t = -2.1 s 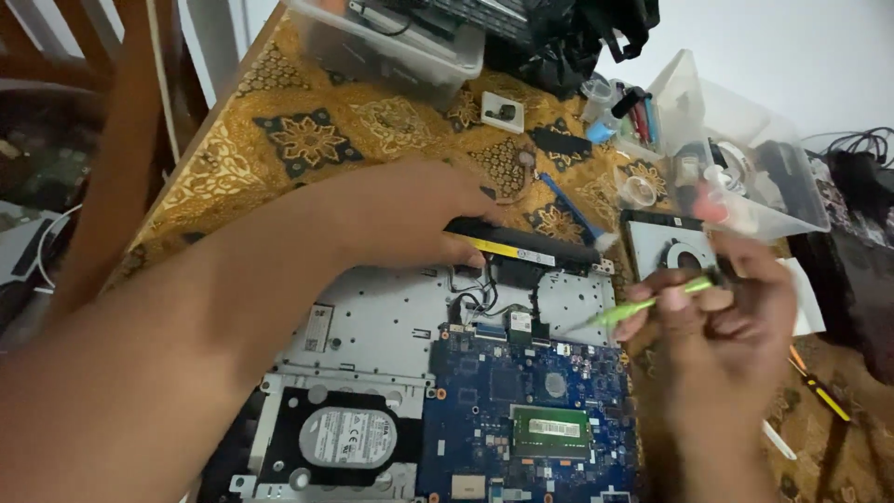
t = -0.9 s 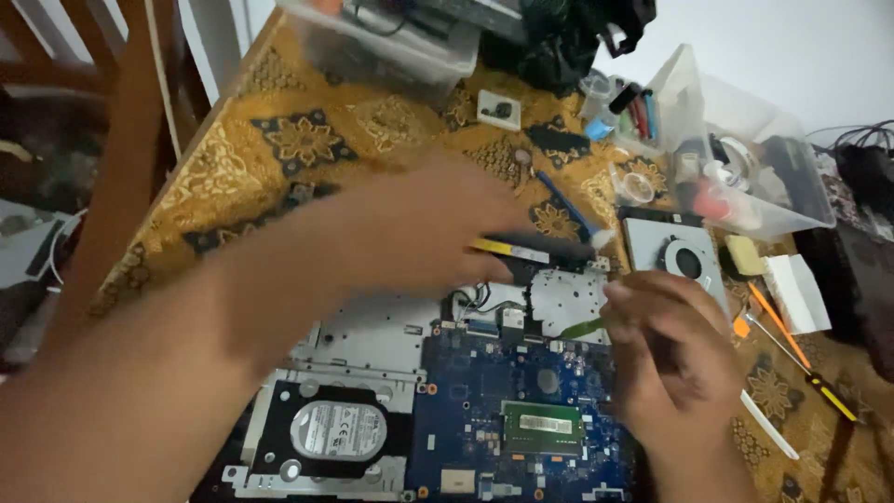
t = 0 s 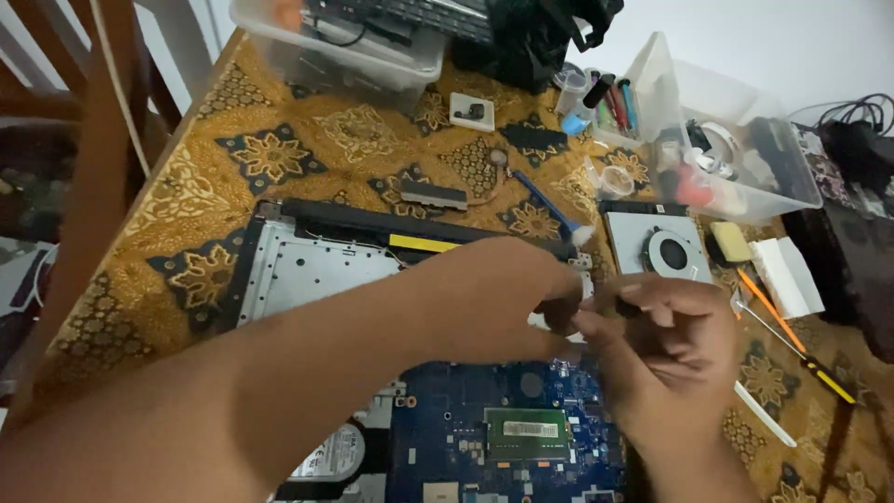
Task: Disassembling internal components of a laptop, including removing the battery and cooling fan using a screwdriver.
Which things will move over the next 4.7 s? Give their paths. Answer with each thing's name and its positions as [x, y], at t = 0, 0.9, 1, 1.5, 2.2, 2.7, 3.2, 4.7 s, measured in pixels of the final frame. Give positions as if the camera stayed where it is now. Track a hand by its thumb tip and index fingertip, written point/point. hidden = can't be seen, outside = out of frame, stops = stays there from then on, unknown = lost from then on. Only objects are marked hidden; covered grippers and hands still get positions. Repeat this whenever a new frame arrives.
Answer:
green precision screwdriver: hidden [587, 316] [591, 315] [621, 323] hidden hidden hidden [581, 327]
left hand: [581, 356]/[551, 331] [542, 351]/[522, 348] [543, 347]/[527, 345] [567, 288]/[552, 294] [541, 208]/[543, 243] [497, 249]/[498, 244] [497, 249]/[491, 246] [494, 254]/[500, 245]
right hand: [583, 317]/[638, 300] [603, 312]/[607, 288] [603, 315]/[610, 287] [567, 327]/[584, 296] [656, 251]/[653, 241] [641, 175]/[625, 178] [627, 177]/[636, 167] [537, 330]/[525, 335]

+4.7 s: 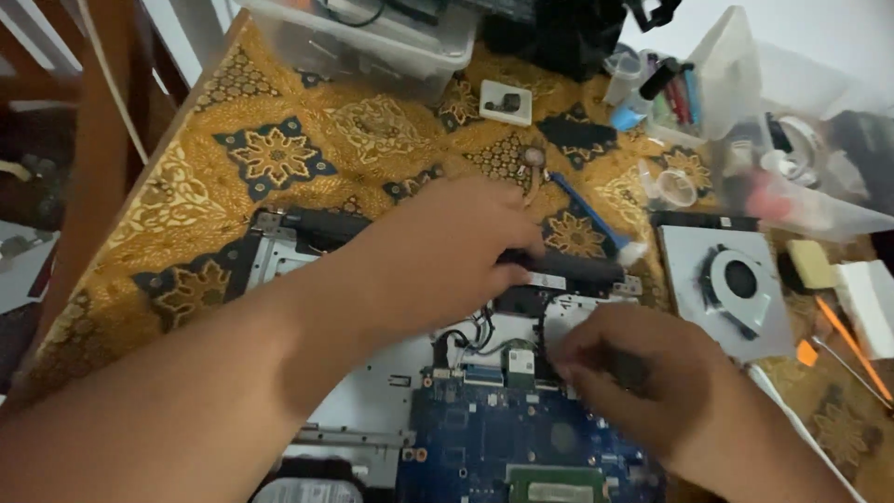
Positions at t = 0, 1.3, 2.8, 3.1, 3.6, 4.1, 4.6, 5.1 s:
green precision screwdriver: [626, 367] hidden hidden hidden hidden [612, 397] [703, 360] [619, 366]
right hand: [572, 366]/[556, 369] [579, 434]/[560, 422] [547, 446]/[510, 412] [567, 398]/[577, 443] [543, 409]/[536, 411] [570, 374]/[552, 366] [703, 402]/[680, 330] [564, 368]/[550, 368]

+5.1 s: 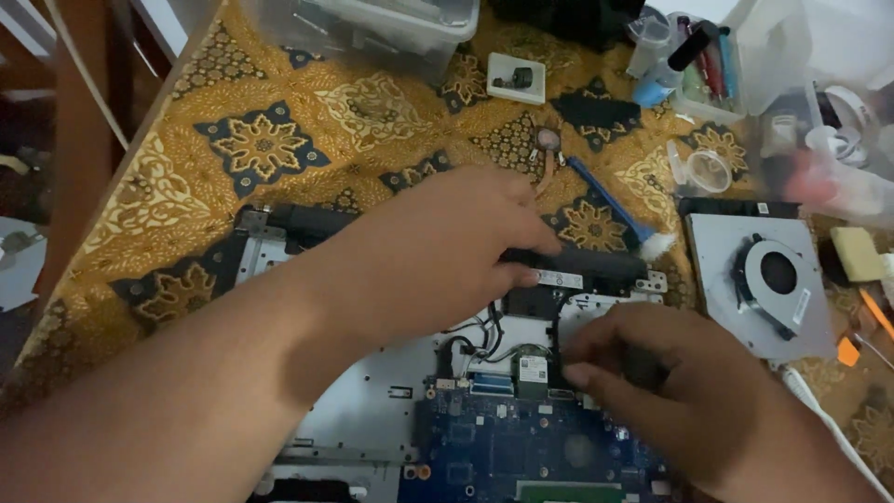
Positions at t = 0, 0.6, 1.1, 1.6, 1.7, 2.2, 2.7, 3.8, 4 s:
green precision screwdriver: [640, 366] [621, 373] [624, 368] [633, 366] [617, 368] [623, 359] [624, 338] [563, 375] [565, 371]
left hand: [529, 278]/[553, 246] [532, 276]/[558, 249] [529, 278]/[554, 247] [531, 276]/[553, 248] [531, 276]/[553, 245] [524, 279]/[552, 243] [505, 315]/[485, 357] [493, 370]/[473, 353] [487, 369]/[457, 370]
right hand: [579, 367]/[564, 367] [568, 374]/[566, 382] [575, 356]/[566, 359] [593, 360]/[581, 368] [602, 373]/[590, 381] [602, 370]/[589, 382] [575, 357]/[559, 348] [512, 381]/[505, 375] [522, 378]/[502, 366]

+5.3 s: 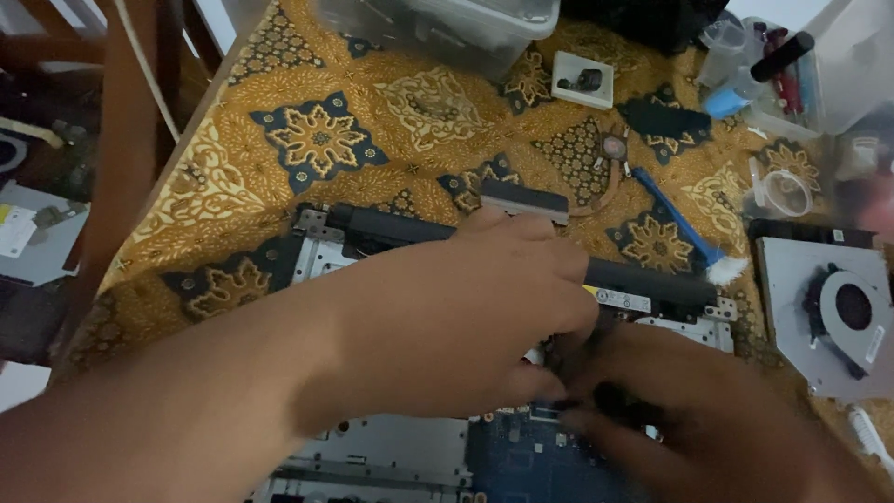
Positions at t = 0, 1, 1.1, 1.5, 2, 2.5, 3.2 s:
left hand: [553, 398]/[545, 368] [500, 359]/[486, 408] [506, 368]/[499, 408] [510, 360]/[522, 403] [510, 347]/[527, 400] [526, 384]/[430, 377] [507, 381]/[475, 414]
right hand: [571, 420]/[557, 405] [578, 434]/[546, 386] [580, 433]/[548, 385] [589, 431]/[552, 366] [586, 419]/[577, 386] [591, 417]/[559, 385] [584, 418]/[557, 388]

